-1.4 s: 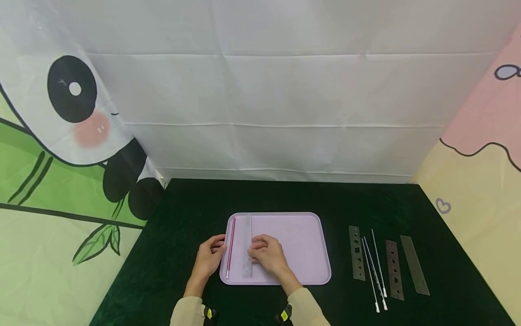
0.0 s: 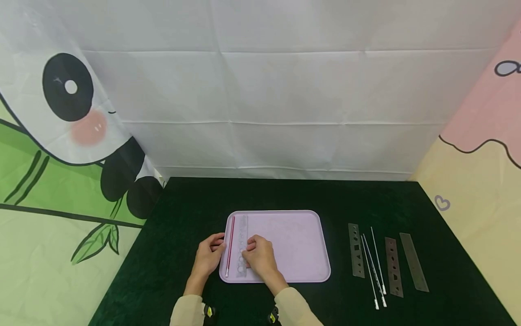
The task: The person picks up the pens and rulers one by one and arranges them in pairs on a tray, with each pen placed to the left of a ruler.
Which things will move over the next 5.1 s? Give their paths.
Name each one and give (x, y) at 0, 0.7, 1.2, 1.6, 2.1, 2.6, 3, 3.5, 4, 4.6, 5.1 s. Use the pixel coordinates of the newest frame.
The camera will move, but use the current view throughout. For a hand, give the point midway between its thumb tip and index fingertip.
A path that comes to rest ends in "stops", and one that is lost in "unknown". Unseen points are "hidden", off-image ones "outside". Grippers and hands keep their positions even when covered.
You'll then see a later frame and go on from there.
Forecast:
right hand: (237, 247) (236, 247) (237, 248) (236, 248) (237, 248) (241, 249) (247, 250) (254, 251) (262, 251) (278, 253) (287, 257)

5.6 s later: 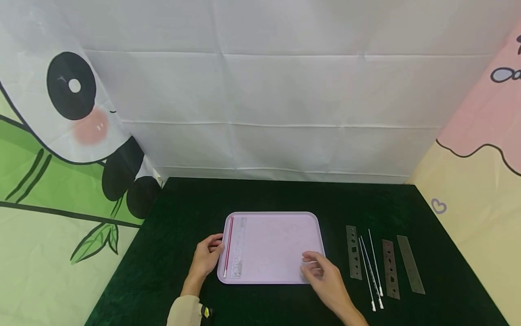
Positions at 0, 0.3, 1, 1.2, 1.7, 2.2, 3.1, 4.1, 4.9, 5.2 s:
right hand: (294, 261) (300, 263) (312, 266) (316, 267) (328, 271) (342, 269) (355, 279) (354, 278) (353, 275) (351, 272)

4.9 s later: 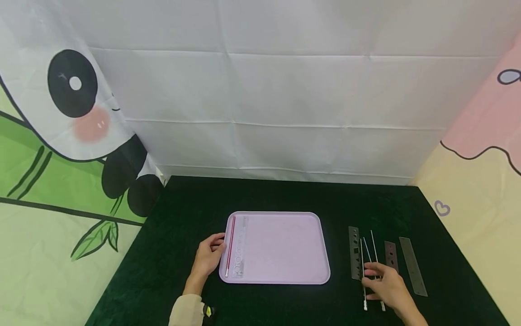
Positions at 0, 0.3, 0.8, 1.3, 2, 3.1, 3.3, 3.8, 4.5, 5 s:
black pen with white end: (363, 273) (360, 271) (357, 265) (349, 261) (337, 254) (321, 246) (317, 244) (310, 243) (298, 241) (292, 241)
right hand: (355, 272) (353, 269) (349, 262) (341, 259) (329, 252) (313, 244) (310, 244) (301, 243) (291, 240) (284, 240)

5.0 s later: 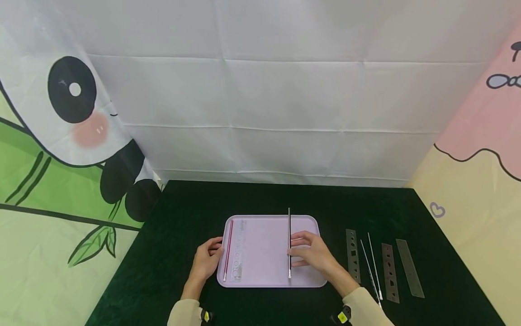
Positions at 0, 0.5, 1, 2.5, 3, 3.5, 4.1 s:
black pen with white end: (290, 244) (282, 245) (277, 246) (259, 250) (257, 251) stops
right hand: (282, 243) (275, 245) (268, 246) (252, 251) (250, 252) stops

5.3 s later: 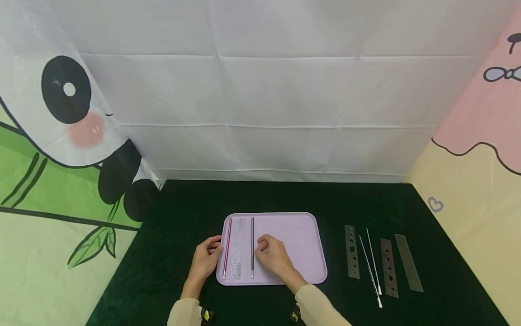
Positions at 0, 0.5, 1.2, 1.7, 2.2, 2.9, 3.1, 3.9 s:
right hand: (250, 247) (254, 246) (262, 245) (268, 245) (274, 246) (286, 245) (289, 245) (302, 246)

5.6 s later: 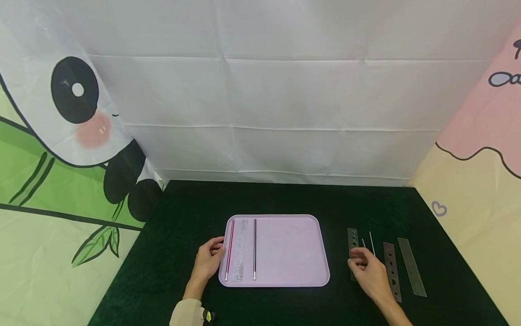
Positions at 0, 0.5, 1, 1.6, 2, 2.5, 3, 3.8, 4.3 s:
translucent greenish stencil ruler: (354, 254) (354, 254) (354, 255) (353, 255) (352, 256) (352, 256) (351, 253) (345, 247) (338, 243)
right hand: (343, 256) (348, 258) (348, 259) (346, 258) (346, 257) (350, 256) (348, 253) (341, 247) (335, 244)

